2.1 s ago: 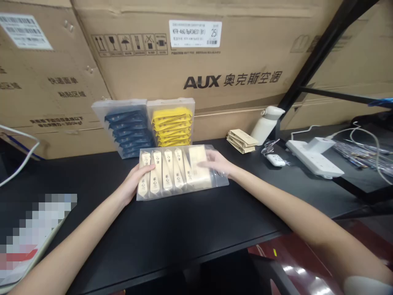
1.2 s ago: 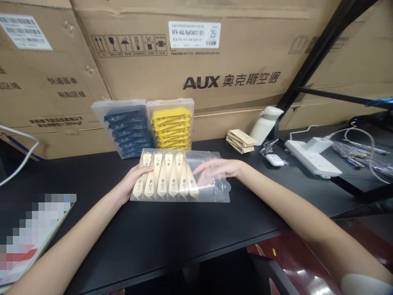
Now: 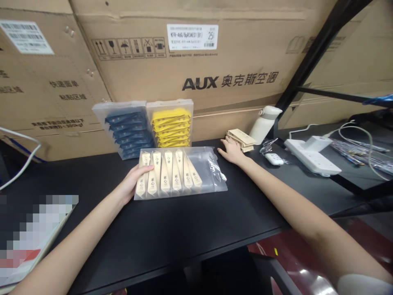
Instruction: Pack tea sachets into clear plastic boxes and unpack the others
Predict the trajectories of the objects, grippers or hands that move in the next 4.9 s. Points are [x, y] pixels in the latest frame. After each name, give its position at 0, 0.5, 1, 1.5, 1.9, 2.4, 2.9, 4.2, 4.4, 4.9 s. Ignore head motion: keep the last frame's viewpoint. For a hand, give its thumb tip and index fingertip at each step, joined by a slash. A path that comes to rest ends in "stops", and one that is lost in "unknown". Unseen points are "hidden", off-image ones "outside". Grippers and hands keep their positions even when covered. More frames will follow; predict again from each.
beige tea sachet: [242, 136] [238, 134] [238, 135] [237, 136] [237, 133] [219, 140] [222, 144] [219, 152] stops
right hand: [218, 148]/[219, 142] [230, 137]/[232, 129] [234, 139]/[235, 135] [235, 138]/[238, 134] [237, 136]/[239, 134] [219, 141]/[221, 139] [226, 144]/[226, 141] [223, 149]/[225, 148] [223, 149]/[225, 149] [219, 147]/[222, 149]

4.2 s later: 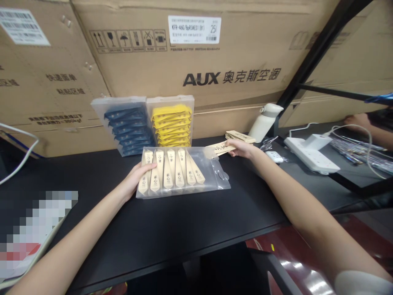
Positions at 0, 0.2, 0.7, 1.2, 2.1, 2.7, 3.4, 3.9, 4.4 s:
clear plastic box of beige sachets: [182, 171] [182, 171] [182, 171] [182, 172] [186, 172] [184, 171] [173, 162] stops
beige tea sachet: [219, 149] [219, 149] [218, 149] [218, 149] [211, 147] [211, 145] [217, 141] [217, 152] [236, 162]
left hand: [157, 164]/[160, 159] [157, 164]/[160, 159] [158, 164]/[160, 158] [158, 164]/[160, 159] [160, 164]/[161, 159] [159, 164]/[160, 159] [149, 159]/[147, 154] stops
right hand: [223, 147]/[225, 146] [223, 146]/[225, 146] [219, 145]/[223, 147] [220, 145]/[223, 147] [214, 144]/[219, 148] [218, 149]/[215, 145] [226, 140]/[227, 138] [224, 145]/[223, 146] [204, 152]/[205, 154]

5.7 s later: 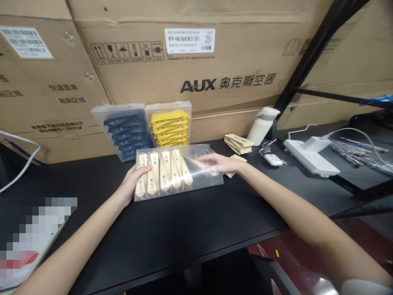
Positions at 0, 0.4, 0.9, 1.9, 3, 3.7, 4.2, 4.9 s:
beige tea sachet: [200, 166] [203, 169] [202, 164] [201, 168] [203, 171] [195, 169] [188, 169] [189, 162]
right hand: [203, 173]/[193, 164] [208, 168]/[203, 168] [210, 170]/[206, 166] [202, 171]/[200, 166] [209, 172]/[206, 168] [202, 165]/[199, 152] [193, 168]/[194, 163] [209, 154]/[211, 153]

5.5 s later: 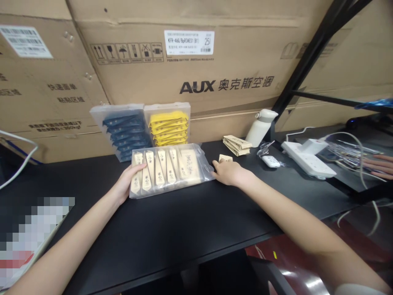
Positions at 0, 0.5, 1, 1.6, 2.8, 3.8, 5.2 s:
clear plastic box of beige sachets: [171, 170] [170, 170] [170, 170] [170, 171] [174, 181] stops
beige tea sachet: [225, 162] [220, 151] [214, 164] [199, 159] [194, 174] stops
beige tea sachet: hidden hidden hidden [238, 140] [236, 142] [215, 167] [198, 171]
left hand: [146, 166]/[150, 161] [146, 166]/[149, 162] [147, 165]/[150, 161] [149, 166]/[151, 162] [154, 168]/[151, 164] [151, 167]/[145, 162] [148, 165]/[147, 161]
right hand: [211, 172]/[214, 165] [222, 147]/[215, 147] [214, 156]/[206, 160] [202, 155]/[195, 154] [235, 138]/[245, 135] [214, 157]/[219, 161] [197, 167]/[190, 160]

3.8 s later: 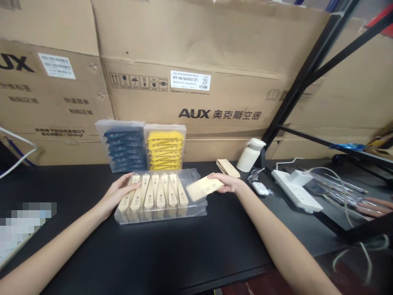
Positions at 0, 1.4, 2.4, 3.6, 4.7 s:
beige tea sachet: [204, 188] [187, 189] stops
beige tea sachet: [228, 167] [228, 167] [228, 167] [216, 174] [211, 192]
right hand: [205, 177]/[210, 182] [187, 186]/[181, 178] [206, 172]/[208, 173] [213, 177]/[208, 175] [211, 200]/[201, 190]

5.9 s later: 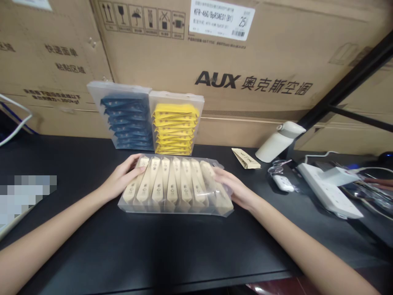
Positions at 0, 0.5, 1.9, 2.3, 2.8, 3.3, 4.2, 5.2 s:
beige tea sachet: [217, 187] [238, 199] [217, 183] [221, 197] [218, 190] [211, 190] [208, 186] [208, 186]
right hand: [211, 177]/[206, 170] [224, 188]/[215, 185] [214, 182]/[220, 185] [229, 209]/[209, 192] [229, 193]/[214, 189] [215, 188]/[206, 178] [217, 182]/[212, 181] [256, 148]/[254, 148]

